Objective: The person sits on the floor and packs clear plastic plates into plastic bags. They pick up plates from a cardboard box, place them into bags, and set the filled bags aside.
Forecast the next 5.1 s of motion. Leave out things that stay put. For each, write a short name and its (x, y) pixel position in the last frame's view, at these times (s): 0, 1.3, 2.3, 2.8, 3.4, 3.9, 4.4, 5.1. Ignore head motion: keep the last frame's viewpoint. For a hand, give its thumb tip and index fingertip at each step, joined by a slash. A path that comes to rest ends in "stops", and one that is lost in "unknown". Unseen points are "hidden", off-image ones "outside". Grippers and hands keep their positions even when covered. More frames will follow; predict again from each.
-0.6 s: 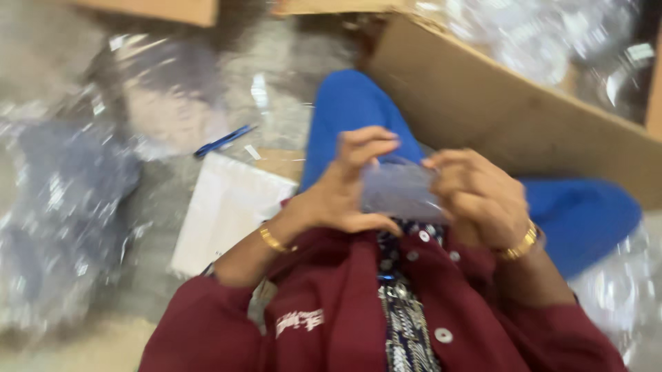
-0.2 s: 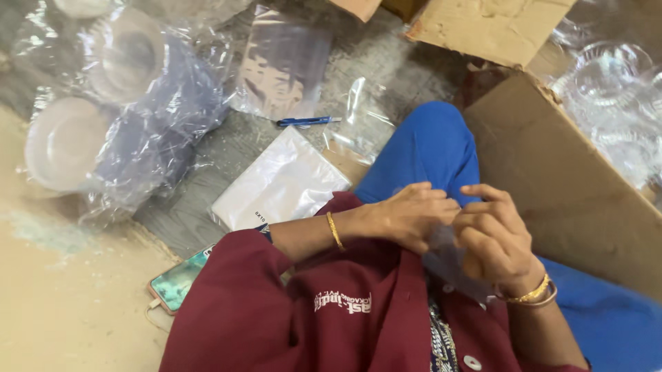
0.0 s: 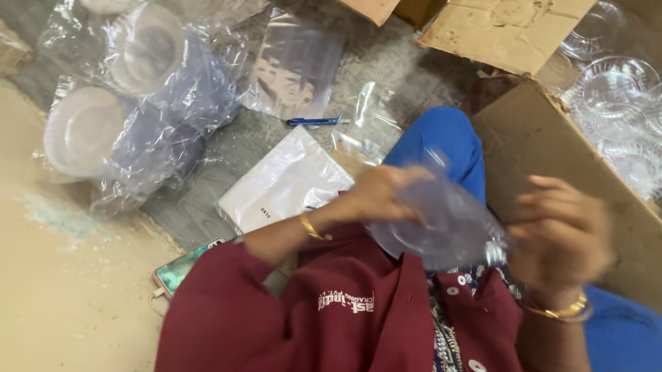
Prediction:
bagged stack of clear plastic plates: (434, 222) (66, 132) hidden hidden hidden hidden hidden hidden
large open cardboard box of plates: (584, 145) (584, 145) (599, 134) (637, 148) (573, 172) (562, 170) (560, 163) (565, 162)
left hand: (416, 218)/(424, 181) (98, 112)/(53, 107) (561, 127)/(561, 114) (556, 123)/(553, 114) (538, 123)/(530, 117) (543, 119)/(533, 116) (543, 121)/(534, 117) outside
right hand: (521, 216)/(524, 226) (652, 280)/(657, 282) outside unknown

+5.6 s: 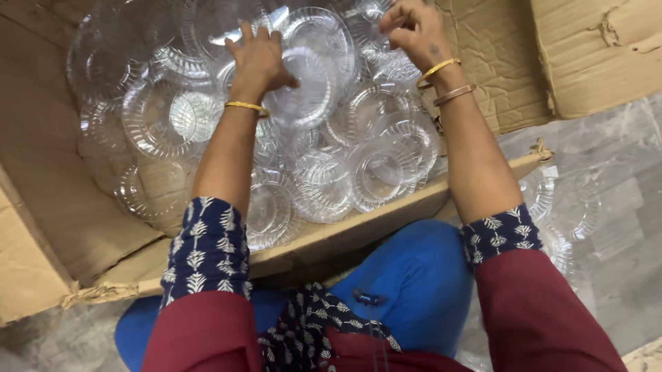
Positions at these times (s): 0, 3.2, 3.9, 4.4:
stack of clear plastic plates: (300, 83) (66, 42) (249, 72) (44, 55)
small bunch of clear plastic plates: hidden hidden (263, 73) (67, 56)
left hand: (293, 78)/(275, 26) (15, 21)/outside (213, 55)/(189, 23) (1, 31)/(28, 8)

